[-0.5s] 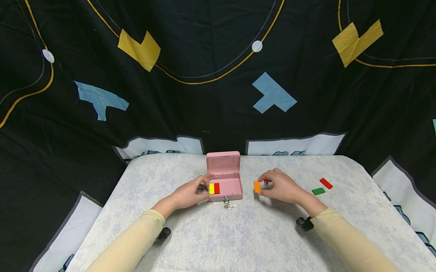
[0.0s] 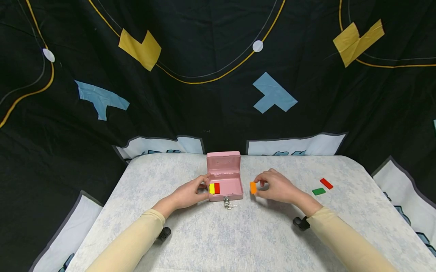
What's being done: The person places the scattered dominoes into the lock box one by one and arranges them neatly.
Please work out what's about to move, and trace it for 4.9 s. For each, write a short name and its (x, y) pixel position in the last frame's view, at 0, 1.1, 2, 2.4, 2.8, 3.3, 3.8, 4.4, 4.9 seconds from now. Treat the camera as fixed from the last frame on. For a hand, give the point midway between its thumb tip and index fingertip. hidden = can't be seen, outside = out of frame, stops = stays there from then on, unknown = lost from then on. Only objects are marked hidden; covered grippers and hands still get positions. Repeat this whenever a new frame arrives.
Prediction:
orange domino: (253, 187) (242, 187) (228, 184) (224, 184) (222, 185) stops
right hand: (250, 189) (240, 187) (225, 184) (221, 184) (218, 185) stops

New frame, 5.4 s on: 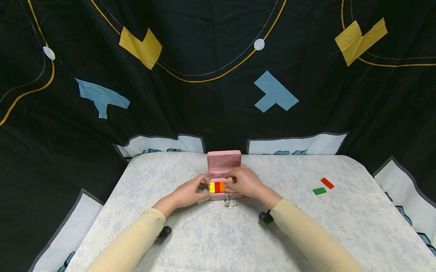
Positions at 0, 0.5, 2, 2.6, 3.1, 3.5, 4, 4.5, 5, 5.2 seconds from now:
right hand: (220, 182) (229, 179) (266, 175) (280, 177) (293, 178) (301, 179) (309, 181) (313, 182) (323, 184) (326, 185)

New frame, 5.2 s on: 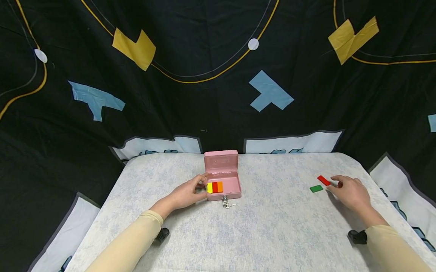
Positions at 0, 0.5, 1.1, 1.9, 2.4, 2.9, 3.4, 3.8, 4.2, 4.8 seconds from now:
right hand: (323, 183) (326, 185) (318, 186) (310, 180) stops

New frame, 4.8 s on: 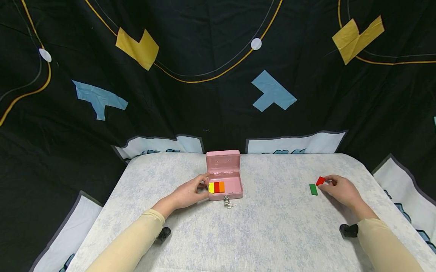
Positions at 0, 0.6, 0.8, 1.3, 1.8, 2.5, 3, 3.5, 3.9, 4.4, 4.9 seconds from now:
red domino: (320, 181) (314, 175) (309, 173) (298, 172) (291, 173) (283, 175) (278, 175) (273, 175) (270, 177) (266, 178) (260, 178)
right hand: (315, 183) (308, 175) (303, 175) (293, 174) (287, 174) (278, 176) (273, 176) (268, 176) (265, 178) (261, 178) (256, 180)

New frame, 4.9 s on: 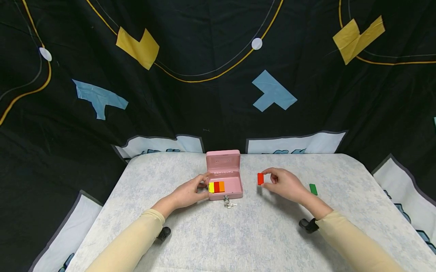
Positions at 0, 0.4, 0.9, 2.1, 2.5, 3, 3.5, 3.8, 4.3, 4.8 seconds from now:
red domino: (260, 178) (254, 179) (246, 181) (231, 184) (230, 183) (230, 184) (229, 185) stops
right hand: (256, 179) (250, 180) (242, 181) (228, 183) (227, 183) (226, 182) (225, 183) stops

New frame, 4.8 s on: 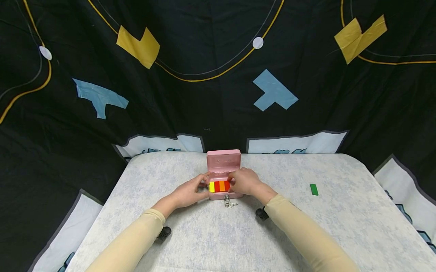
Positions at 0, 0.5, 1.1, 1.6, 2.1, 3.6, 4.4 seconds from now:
right hand: (224, 185) (224, 185) (226, 179) (230, 177) (239, 176) (292, 181) (314, 180)

